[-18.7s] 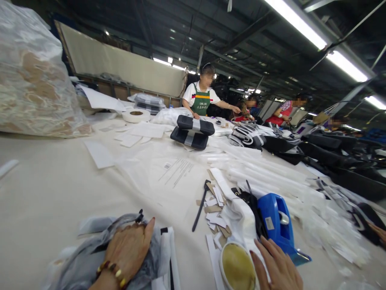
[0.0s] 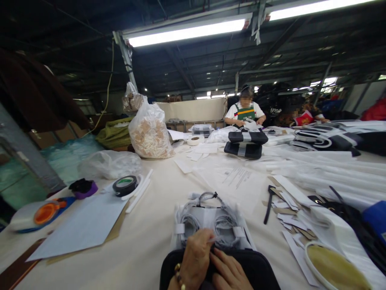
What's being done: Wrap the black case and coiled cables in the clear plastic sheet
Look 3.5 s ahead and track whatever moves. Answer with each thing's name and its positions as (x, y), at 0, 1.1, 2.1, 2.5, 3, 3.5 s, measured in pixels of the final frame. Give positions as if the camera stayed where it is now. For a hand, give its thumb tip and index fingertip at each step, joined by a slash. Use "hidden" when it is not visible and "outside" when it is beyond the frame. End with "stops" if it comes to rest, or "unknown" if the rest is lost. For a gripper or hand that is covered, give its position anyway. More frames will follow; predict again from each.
black case with coiled cables: (214, 250) (215, 253) (217, 264) (217, 261) (218, 264) (219, 266)
clear plastic wrapping strip: (209, 224) (212, 229) (217, 248) (216, 248) (216, 251) (216, 252)
left hand: (212, 237)/(217, 244) (214, 248)/(214, 258) (217, 276)/(223, 280) (217, 280)/(223, 284) (219, 289)/outside (219, 289)/outside
right hand: (214, 279)/(213, 280) (219, 269)/(215, 275) outside outside outside outside

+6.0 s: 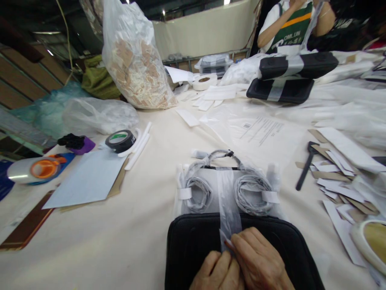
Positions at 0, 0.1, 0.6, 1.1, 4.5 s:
left hand: (238, 280)/(242, 274) (237, 279)/(241, 267) outside/(241, 265) outside/(240, 261) (248, 284)/(244, 257)
right hand: (239, 245)/(233, 257) (238, 245)/(233, 259) (231, 238)/(237, 255) (230, 232)/(238, 244) outside

